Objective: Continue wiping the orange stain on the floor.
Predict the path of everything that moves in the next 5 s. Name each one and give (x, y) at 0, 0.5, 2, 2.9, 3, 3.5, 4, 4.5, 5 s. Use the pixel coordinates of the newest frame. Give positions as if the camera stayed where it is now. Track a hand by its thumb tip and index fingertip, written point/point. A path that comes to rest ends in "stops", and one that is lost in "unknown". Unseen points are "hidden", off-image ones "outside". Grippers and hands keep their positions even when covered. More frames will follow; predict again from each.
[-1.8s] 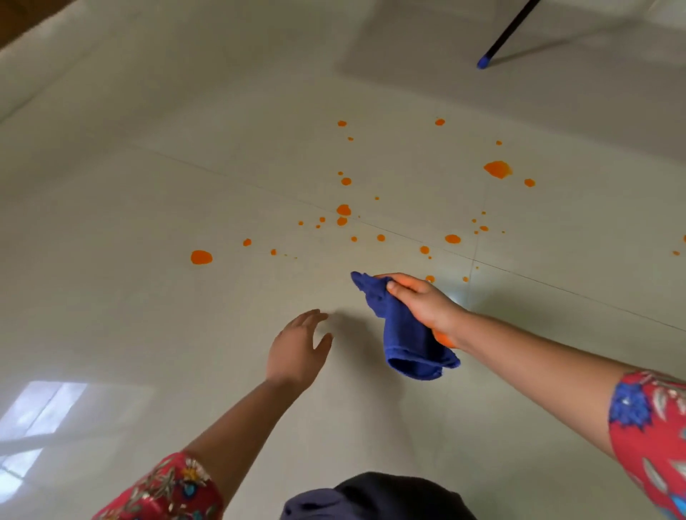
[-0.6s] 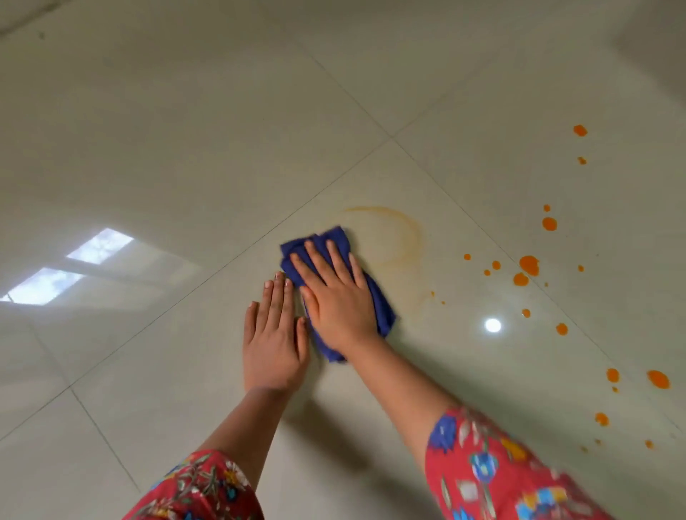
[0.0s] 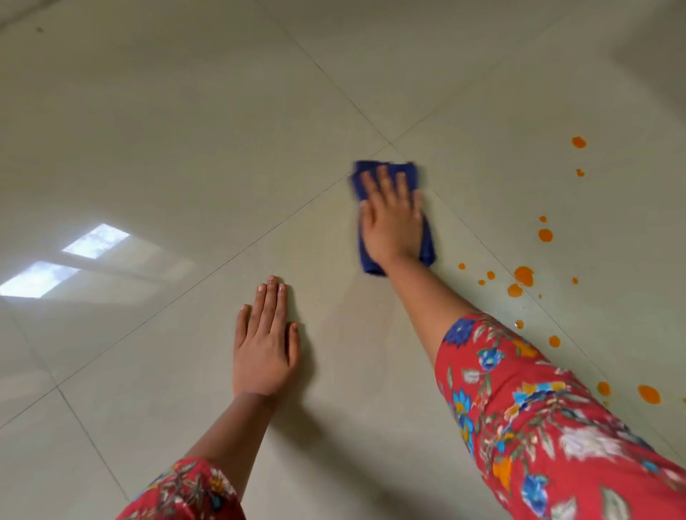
blue cloth: (392, 218) (418, 212) (496, 378) (575, 325) (557, 288) (573, 311) (527, 377) (569, 495) outside
left hand: (290, 325)/(279, 285) (290, 324)/(279, 286) (323, 329)/(317, 294) (436, 295)/(438, 259) (437, 294)/(438, 258) (435, 293)/(435, 257) (441, 298)/(436, 255) (504, 421)/(516, 375) (578, 482)/(597, 430)
right hand: (367, 204)/(371, 174) (394, 194)/(399, 168) (464, 373)/(450, 338) (547, 307)/(547, 275) (533, 268)/(533, 238) (545, 288)/(551, 257) (495, 364)/(491, 328) (536, 475)/(534, 435) (559, 512)/(557, 467)

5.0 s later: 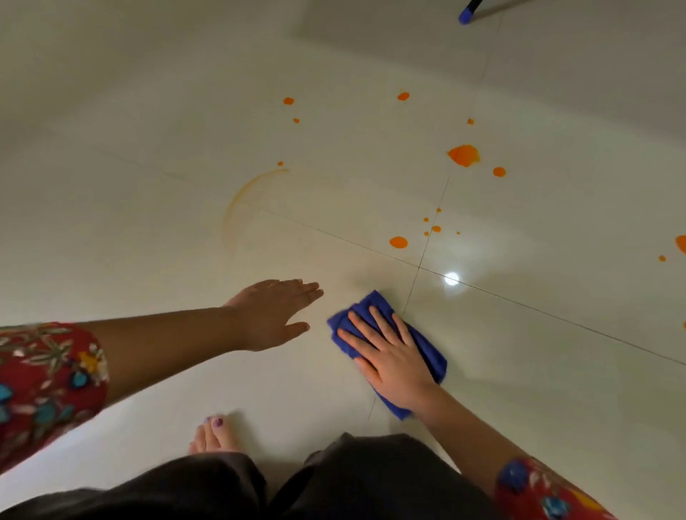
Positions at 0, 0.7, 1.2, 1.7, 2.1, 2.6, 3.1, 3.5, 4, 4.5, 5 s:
blue cloth: (388, 353) (434, 335) (463, 269) (446, 238) (421, 271) (333, 254) (281, 232) (299, 185) (296, 158) (315, 112) (338, 123)
left hand: (312, 320)/(324, 281) (315, 305)/(329, 265) (316, 299)/(326, 246) (315, 299)/(329, 245) (308, 313)/(322, 260) (212, 231)/(209, 211) (196, 219)/(194, 198) (198, 218)/(196, 199) (243, 171)/(237, 153) stops
right hand: (359, 357)/(345, 326) (415, 318)/(414, 285) (439, 248)/(448, 226) (426, 220)/(433, 200) (397, 267)/(394, 241) (310, 258)/(295, 240) (257, 238)/(247, 216) (273, 182)/(275, 161) (276, 158)/(268, 144) (292, 106)/(294, 90) (321, 112)/(331, 97)

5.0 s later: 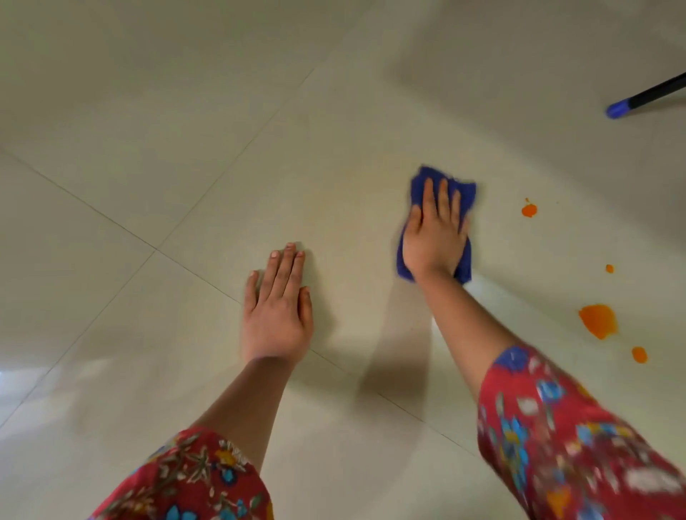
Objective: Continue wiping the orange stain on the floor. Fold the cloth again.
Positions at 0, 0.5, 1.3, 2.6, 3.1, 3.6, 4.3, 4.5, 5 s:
blue cloth: (437, 225) (399, 206) (482, 292) (490, 476) outside (601, 455) outside outside (665, 504)
left hand: (300, 290)/(295, 252) (301, 289)/(296, 251) (300, 289)/(295, 251) (433, 459)/(448, 466) outside outside/(685, 482) outside outside outside
right hand: (420, 208)/(434, 185) (373, 193)/(379, 164) (457, 279)/(456, 246) (576, 479)/(494, 447) outside/(494, 467) outside outside outside outside

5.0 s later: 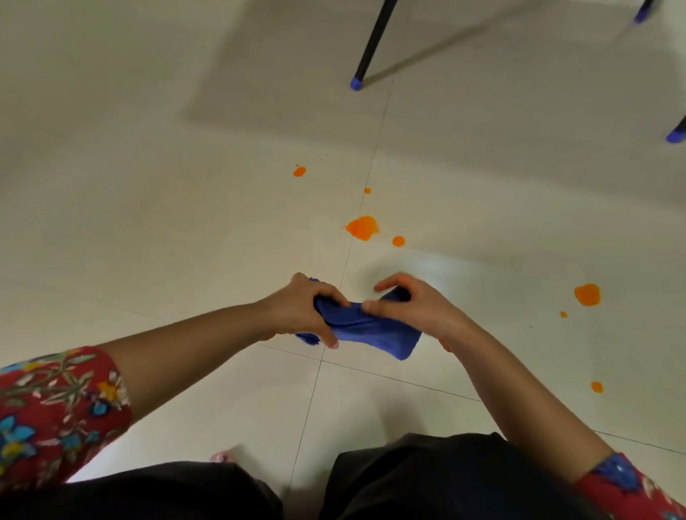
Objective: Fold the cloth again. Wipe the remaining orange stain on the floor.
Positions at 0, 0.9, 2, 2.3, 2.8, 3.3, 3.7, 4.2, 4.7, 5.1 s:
blue cloth: (362, 322) (424, 264) (352, 245) (384, 219) (349, 210) (314, 164) (322, 161) (269, 148) (270, 171) (355, 173)
left hand: (336, 345)/(349, 312) (343, 240)/(356, 217) (269, 217)/(268, 198) (269, 218)/(268, 199) (270, 220)/(269, 201) (270, 219)/(268, 201) (271, 220)/(268, 202) (258, 218)/(240, 202) (258, 218)/(240, 201) (261, 219)/(250, 201)
right hand: (364, 306)/(378, 284) (424, 277)/(415, 265) (333, 248)/(328, 226) (365, 215)/(371, 195) (333, 209)/(335, 190) (297, 166)/(292, 149) (302, 161)/(301, 145) (251, 149)/(246, 135) (252, 176)/(241, 163) (331, 172)/(333, 154)

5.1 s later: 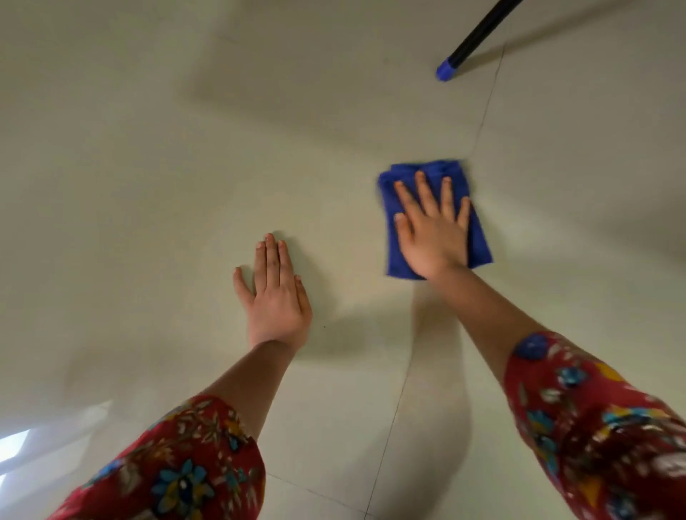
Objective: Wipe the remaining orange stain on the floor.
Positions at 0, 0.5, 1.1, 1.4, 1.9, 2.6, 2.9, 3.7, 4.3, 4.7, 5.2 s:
blue cloth: (433, 220) (430, 283) (425, 350) (508, 401) (582, 439) outside outside outside outside outside outside
left hand: (292, 279)/(277, 244) (273, 285)/(276, 252) (314, 358)/(318, 311) (383, 386)/(392, 338) (451, 423)/(462, 369) (553, 492)/(580, 456) outside/(621, 477) outside/(633, 488) outside/(678, 497) outside outside
right hand: (399, 215)/(402, 184) (408, 271)/(398, 244) (389, 348)/(391, 308) (477, 392)/(474, 350) (555, 419)/(568, 378) outside outside outside outside outside outside

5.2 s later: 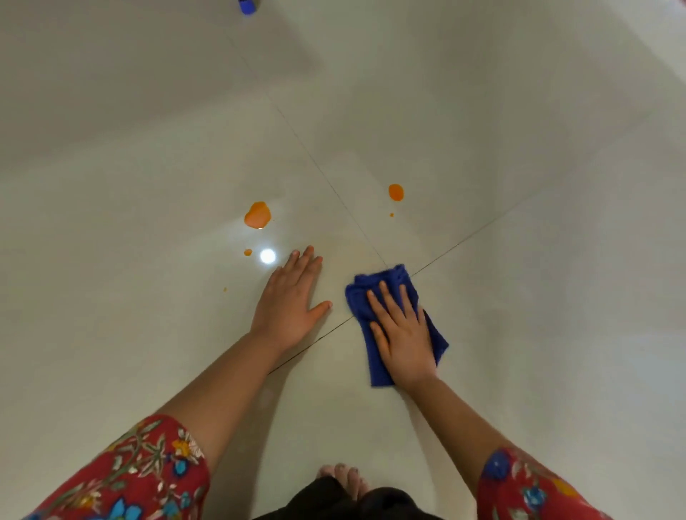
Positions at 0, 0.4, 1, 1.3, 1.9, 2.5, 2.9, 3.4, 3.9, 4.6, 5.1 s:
blue cloth: (396, 325) (448, 215) (384, 218) (432, 232) (383, 261) (424, 239) (387, 171) (359, 189) (337, 182) (237, 204) (235, 175)
left hand: (329, 298)/(318, 252) (336, 302)/(318, 253) (336, 301)/(318, 252) (336, 301)/(318, 250) (337, 302)/(319, 252) (327, 252)/(318, 208) (326, 252)/(318, 208) (315, 254)/(307, 213) (218, 305)/(183, 264) (220, 308)/(179, 263) (221, 311)/(179, 260)
right hand: (373, 321)/(373, 291) (436, 204)/(448, 188) (365, 214)/(368, 190) (412, 223)/(420, 202) (364, 262)/(359, 236) (403, 231)/(408, 209) (365, 164)/(370, 143) (335, 185)/(343, 161) (313, 178)/(319, 154) (212, 212)/(205, 188) (206, 177)/(208, 153)

